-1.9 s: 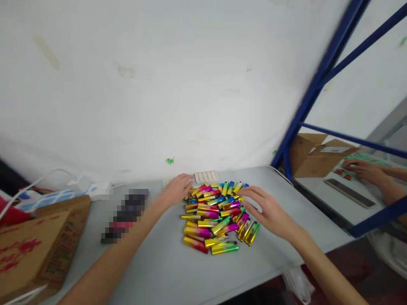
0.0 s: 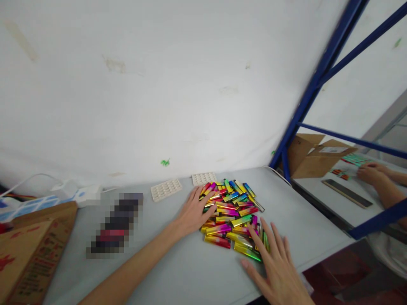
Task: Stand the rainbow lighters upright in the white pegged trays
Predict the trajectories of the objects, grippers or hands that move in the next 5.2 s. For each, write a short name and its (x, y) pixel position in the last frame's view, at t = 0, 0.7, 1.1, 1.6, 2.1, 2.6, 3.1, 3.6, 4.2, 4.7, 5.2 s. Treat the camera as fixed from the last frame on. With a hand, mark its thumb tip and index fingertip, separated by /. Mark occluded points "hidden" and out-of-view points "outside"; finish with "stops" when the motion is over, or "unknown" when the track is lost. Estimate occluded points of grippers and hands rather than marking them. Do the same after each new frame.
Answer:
pile of rainbow lighters: (234, 216) (236, 210) (235, 208) (237, 203) (235, 208) stops
white pegged tray: (166, 190) (166, 190) (166, 190) (166, 190) (167, 190) (174, 220) (198, 236) (177, 243) (197, 213) stops
red and gold lighter: (218, 241) (218, 241) (216, 245) (221, 229) (217, 230) (216, 228) (225, 208) (204, 193) (205, 186) (201, 192) (200, 192)
left hand: (214, 206)/(215, 191) (228, 200)/(231, 190) (221, 267)/(229, 227) (227, 240)/(233, 210) (163, 200)/(165, 188) (162, 237)/(168, 232) (183, 246)/(189, 241) (168, 259)/(177, 237) (192, 225)/(189, 204) (189, 230)/(186, 206) (189, 229)/(186, 207)
right hand: (246, 257)/(250, 227) (235, 222)/(240, 202) (236, 223)/(238, 204) (241, 215)/(242, 197) (229, 232)/(226, 215) (222, 230)/(218, 228) (220, 208)/(217, 205) (203, 179)/(200, 186) (203, 171)/(207, 189) (197, 181)/(202, 196) (196, 176)/(196, 196)

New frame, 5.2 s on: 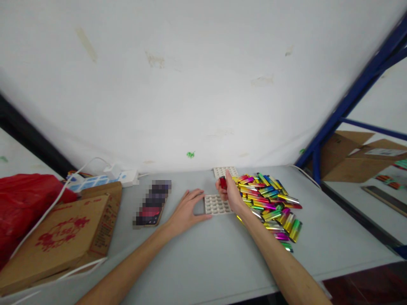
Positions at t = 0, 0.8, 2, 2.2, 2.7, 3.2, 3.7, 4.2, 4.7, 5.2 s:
red and gold lighter: (223, 184) (210, 190) (208, 192) stops
silver and gold lighter: hidden hidden (247, 183) (246, 177) (231, 181) (216, 189) (215, 191) (216, 196) (212, 194) (208, 195)
right hand: (220, 169)/(219, 188) (204, 188)/(212, 194) (248, 186)/(250, 190) (243, 176)/(247, 178) (231, 172)/(230, 173) (209, 187)/(220, 198) (207, 190)/(218, 200) (209, 191)/(219, 199) (207, 196)/(213, 199) (204, 198)/(211, 199)

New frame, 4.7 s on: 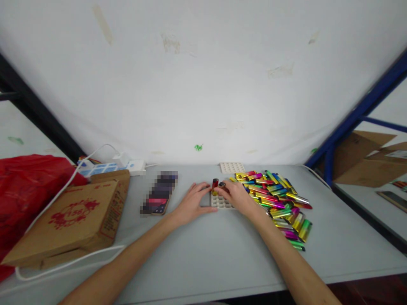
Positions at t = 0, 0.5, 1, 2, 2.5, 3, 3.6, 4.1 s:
blue and gold lighter: hidden hidden (239, 186) (233, 178) (232, 184) (227, 186) (220, 189) (216, 192)
right hand: (213, 189)/(218, 193) (210, 191)/(217, 193) (238, 185)/(240, 186) (231, 169)/(227, 175) (229, 174)/(234, 190) unknown

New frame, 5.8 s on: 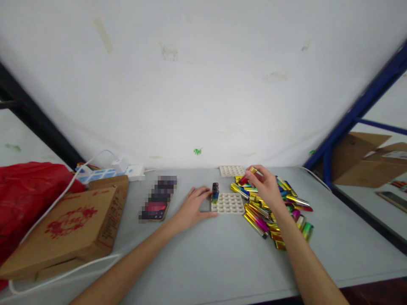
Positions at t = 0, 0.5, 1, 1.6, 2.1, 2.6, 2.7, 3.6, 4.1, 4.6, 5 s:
red and gold lighter: (249, 176) (229, 186) (229, 192) (229, 193) (222, 195) (216, 199) stops
magenta and gold lighter: hidden hidden hidden hidden hidden hidden hidden (252, 179) (250, 178) (238, 180) (230, 184)
right hand: (245, 171)/(246, 173) (225, 183)/(222, 182) (228, 174)/(232, 197) (225, 178)/(231, 198) (219, 195)/(221, 196) (216, 199)/(221, 203) (215, 201)/(220, 204) (256, 181)/(249, 179) (251, 177)/(248, 178) (234, 169)/(233, 180) (224, 181)/(227, 193)

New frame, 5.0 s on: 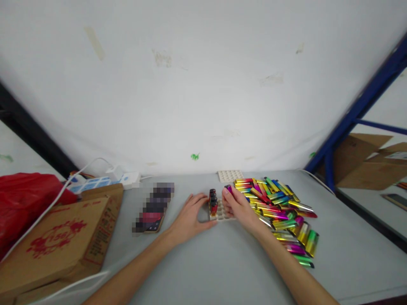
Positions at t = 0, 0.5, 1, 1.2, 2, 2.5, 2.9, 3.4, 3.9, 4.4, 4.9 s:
magenta and gold lighter: (228, 191) (230, 199) (227, 197) (224, 202) (217, 212) (214, 214) stops
red and gold lighter: hidden hidden hidden hidden hidden (261, 189) (260, 190) (246, 182) (235, 191) (232, 195) (229, 199)
right hand: (222, 188)/(226, 200) (219, 195)/(229, 209) (218, 196)/(224, 205) (219, 200)/(223, 208) (212, 216)/(216, 215) (259, 189)/(260, 190) (259, 193)/(259, 196) (245, 181)/(246, 176) (233, 184)/(228, 186) unknown

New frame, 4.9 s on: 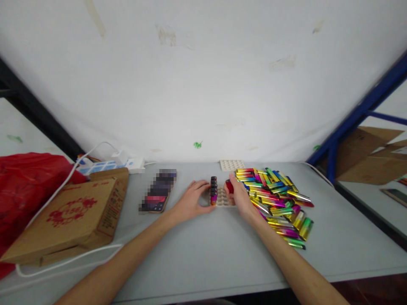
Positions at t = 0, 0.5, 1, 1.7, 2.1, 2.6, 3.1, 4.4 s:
red and gold lighter: (230, 186) (224, 182) (221, 183) stops
silver and gold lighter: hidden hidden hidden (241, 184) (240, 186) (242, 173) (242, 177) (230, 189)
right hand: (227, 171)/(227, 193) (223, 180)/(222, 178) (221, 185)/(217, 182) (242, 184)/(242, 184) (242, 190)/(241, 189) (243, 174)/(244, 173) (248, 165)/(243, 172) (226, 174)/(231, 197)

